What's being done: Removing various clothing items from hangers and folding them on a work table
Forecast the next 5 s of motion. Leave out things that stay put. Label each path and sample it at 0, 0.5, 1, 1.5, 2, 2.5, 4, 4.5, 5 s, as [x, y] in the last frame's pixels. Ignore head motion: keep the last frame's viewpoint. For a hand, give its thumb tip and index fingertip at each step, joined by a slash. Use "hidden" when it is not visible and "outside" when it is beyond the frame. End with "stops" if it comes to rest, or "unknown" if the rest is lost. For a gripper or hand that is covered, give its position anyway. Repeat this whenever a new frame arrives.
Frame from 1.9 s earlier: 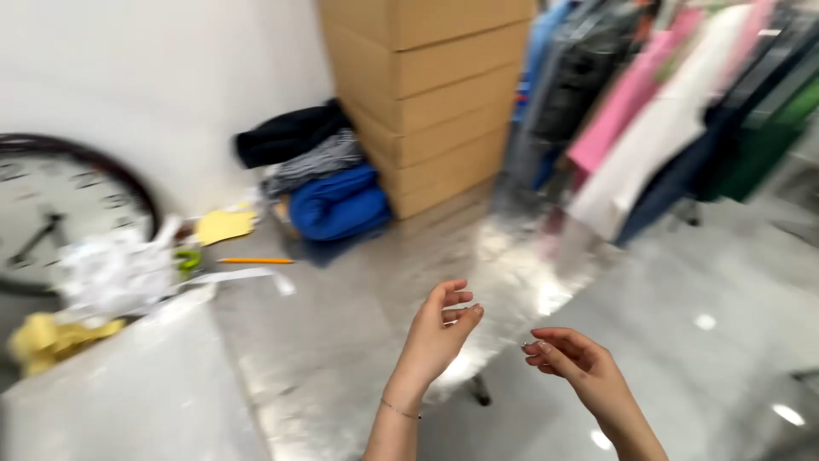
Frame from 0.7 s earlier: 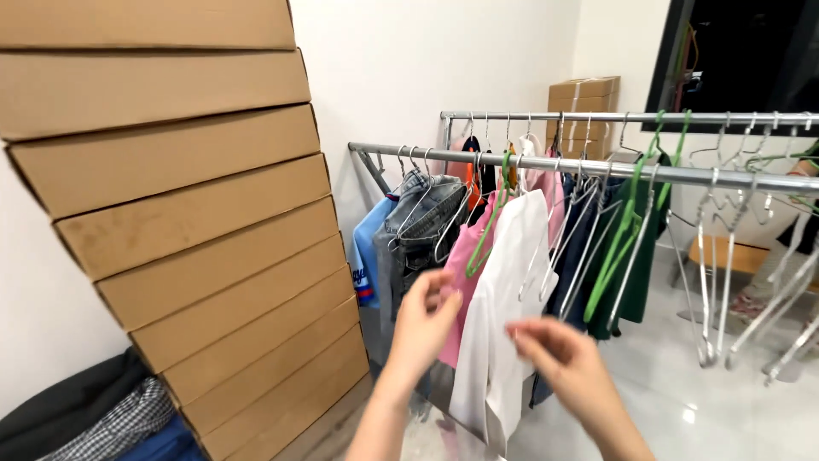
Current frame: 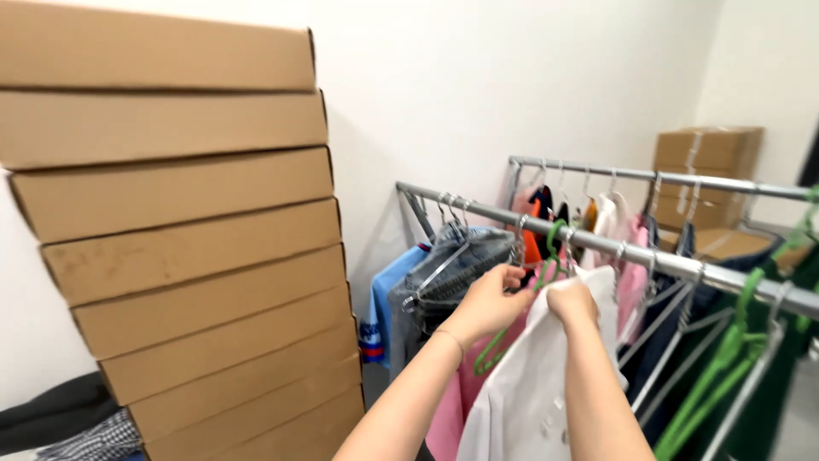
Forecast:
white button-up shirt: [535, 378] [525, 364] [537, 369] [547, 370] [549, 414] outside hidden hidden outside
silver metal hanger: [569, 262] [556, 256] [579, 253] [573, 260] [568, 274] outside hidden hidden hidden
left hand: [530, 293]/[522, 275] [483, 236]/[472, 224] [504, 284]/[488, 272] [531, 322]/[518, 331] [527, 400]/[514, 431] unknown
right hand: [552, 289]/[564, 286] [551, 267]/[564, 271] [564, 251]/[572, 248] [566, 266]/[574, 255] [562, 277]/[556, 284] outside unknown

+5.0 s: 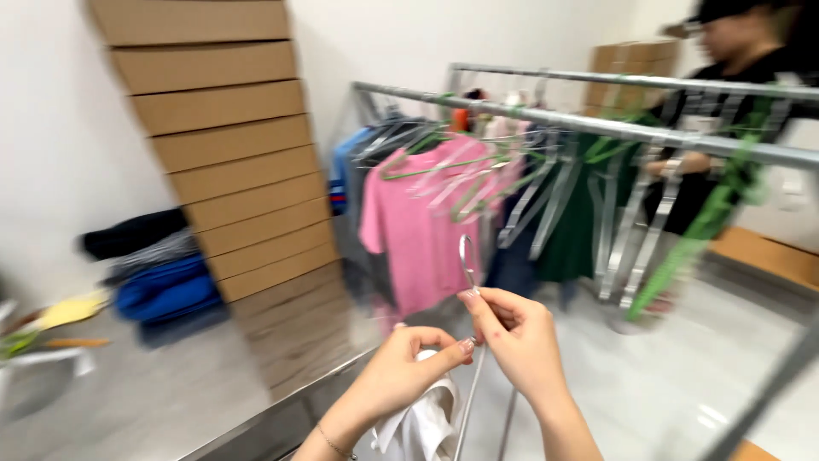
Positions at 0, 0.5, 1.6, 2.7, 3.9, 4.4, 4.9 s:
white button-up shirt: [420, 425] [543, 379] [469, 422] outside outside outside [106, 344]
silver metal hanger: [482, 352] [767, 338] hidden hidden hidden hidden hidden
left hand: [471, 346]/[468, 367] [574, 319]/[573, 339] [450, 338]/[456, 319] outside outside outside outside
right hand: [465, 297]/[458, 308] [770, 251]/[740, 259] [521, 374]/[516, 357] [161, 434]/[189, 429] [339, 353]/[329, 336] unknown

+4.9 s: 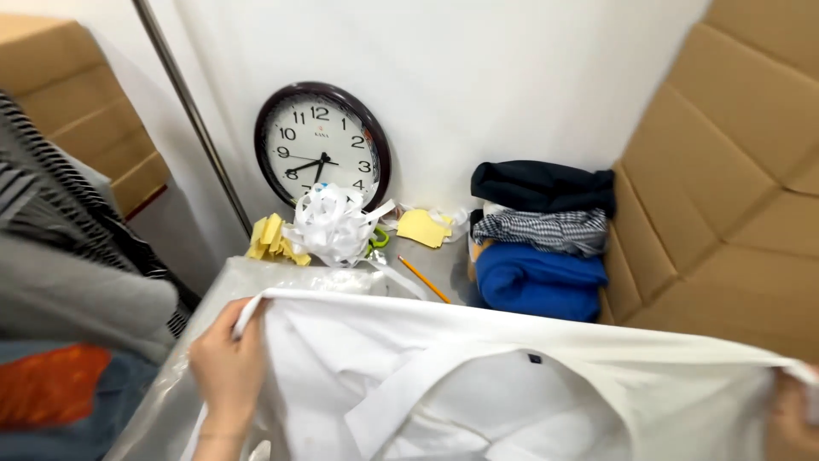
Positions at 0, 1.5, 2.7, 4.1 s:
white button-up shirt: [499, 391] outside [463, 456] [446, 428]
left hand: [258, 307]/[262, 303] outside [291, 447]/[284, 456] [318, 458]/[321, 446]
right hand: [791, 363]/[804, 365] outside outside [487, 436]/[479, 433]

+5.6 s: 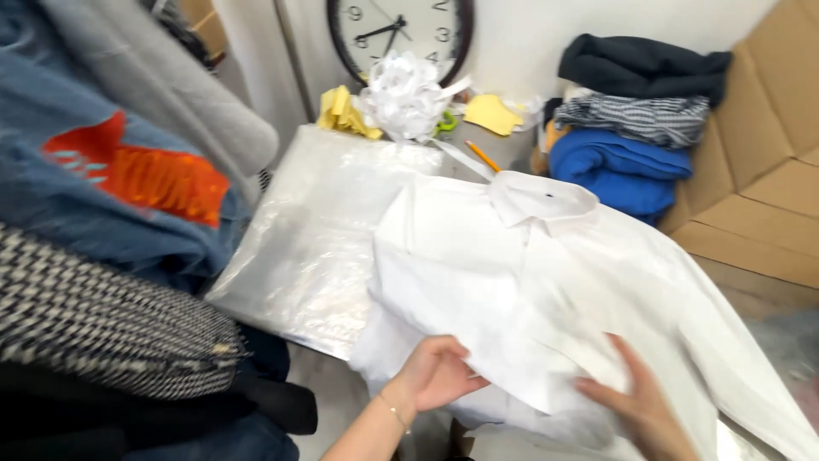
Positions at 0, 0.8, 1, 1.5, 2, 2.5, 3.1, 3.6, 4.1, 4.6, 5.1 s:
white button-up shirt: [537, 314] [532, 317] [527, 319] [526, 314] [514, 311] [500, 312] [504, 326] [504, 316] [508, 324] [528, 320] [530, 314]
left hand: [468, 357]/[492, 331] [398, 270]/[408, 280] [400, 305]/[394, 313] [484, 330]/[468, 289] [543, 319]/[528, 293] [580, 339]/[599, 324] outside/[348, 437] [478, 366]/[471, 368] [474, 409]/[460, 401] [451, 355]/[434, 365] [418, 234]/[397, 222]
right hand: [579, 384]/[604, 333] [648, 453]/[653, 450] [756, 451]/outside outside [581, 423]/[569, 387] [649, 390]/[644, 378] [676, 390]/[675, 386] [650, 364]/[656, 357] [618, 271]/[607, 252] [673, 258]/[670, 260] [662, 253]/[678, 257]

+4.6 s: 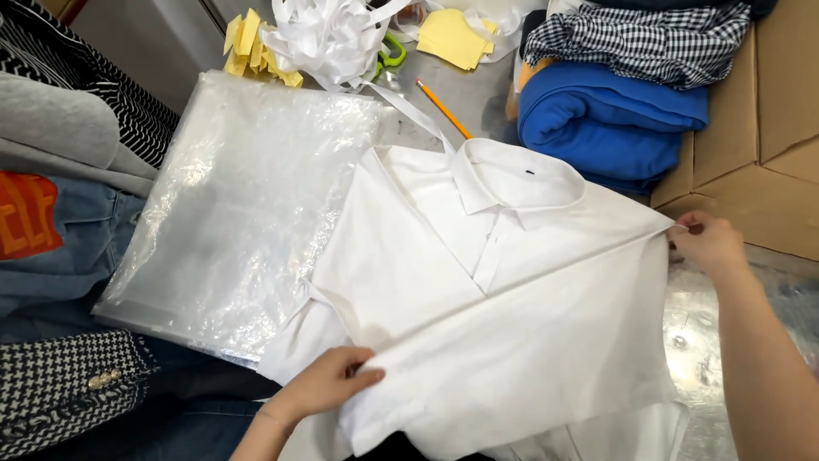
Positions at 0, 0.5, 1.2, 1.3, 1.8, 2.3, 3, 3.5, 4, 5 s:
white button-up shirt: [493, 307] [496, 300] [478, 266] [474, 299] [470, 329] [488, 298] [489, 319] [489, 331] [483, 355] [486, 354]
left hand: [385, 372]/[364, 386] [356, 218]/[332, 201] [309, 156]/[323, 139] [298, 219]/[312, 207] [336, 237]/[328, 246] [354, 170]/[356, 162] [367, 208]/[379, 203] [383, 237]/[389, 207] [339, 286]/[362, 286] [341, 289]/[368, 272]
right hand: [677, 228]/[675, 229] [664, 225]/[685, 227] [690, 252]/[691, 251] [700, 324]/[671, 311] [632, 297]/[634, 316] [685, 264]/[691, 261] [648, 270]/[632, 265] [626, 289]/[623, 256] [628, 340]/[624, 338] [637, 377]/[631, 354]

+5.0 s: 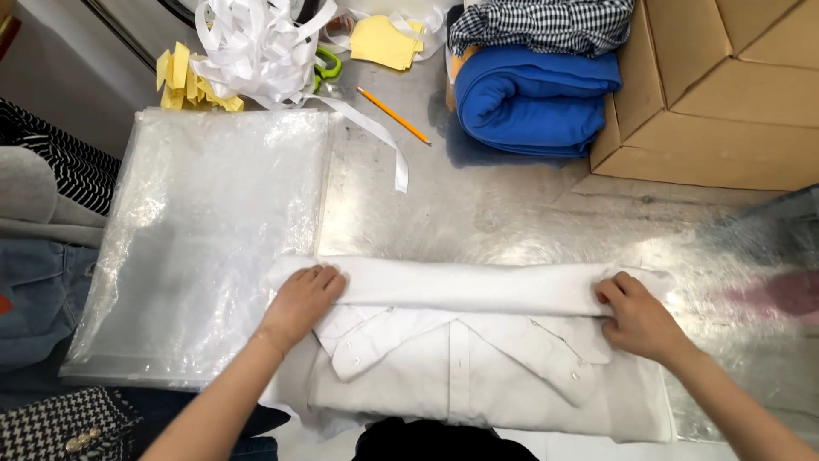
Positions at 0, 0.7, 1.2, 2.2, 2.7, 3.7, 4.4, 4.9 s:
white button-up shirt: [471, 333] [469, 331] [467, 336] [476, 353] [466, 336] [461, 344] [463, 339] [454, 347]
left hand: [319, 300]/[343, 278] [323, 278]/[334, 273] [342, 303]/[339, 272] [357, 347]/[344, 306] [327, 336]/[341, 318] [362, 370]/[353, 343] [360, 350]/[334, 323] [323, 408]/[319, 378]
right hand: [612, 324]/[602, 304] [611, 293]/[607, 267] [598, 318]/[598, 272] [599, 351]/[586, 301] [626, 341]/[617, 318] [584, 371]/[602, 345] [562, 366]/[558, 301] [474, 350]/[475, 318]

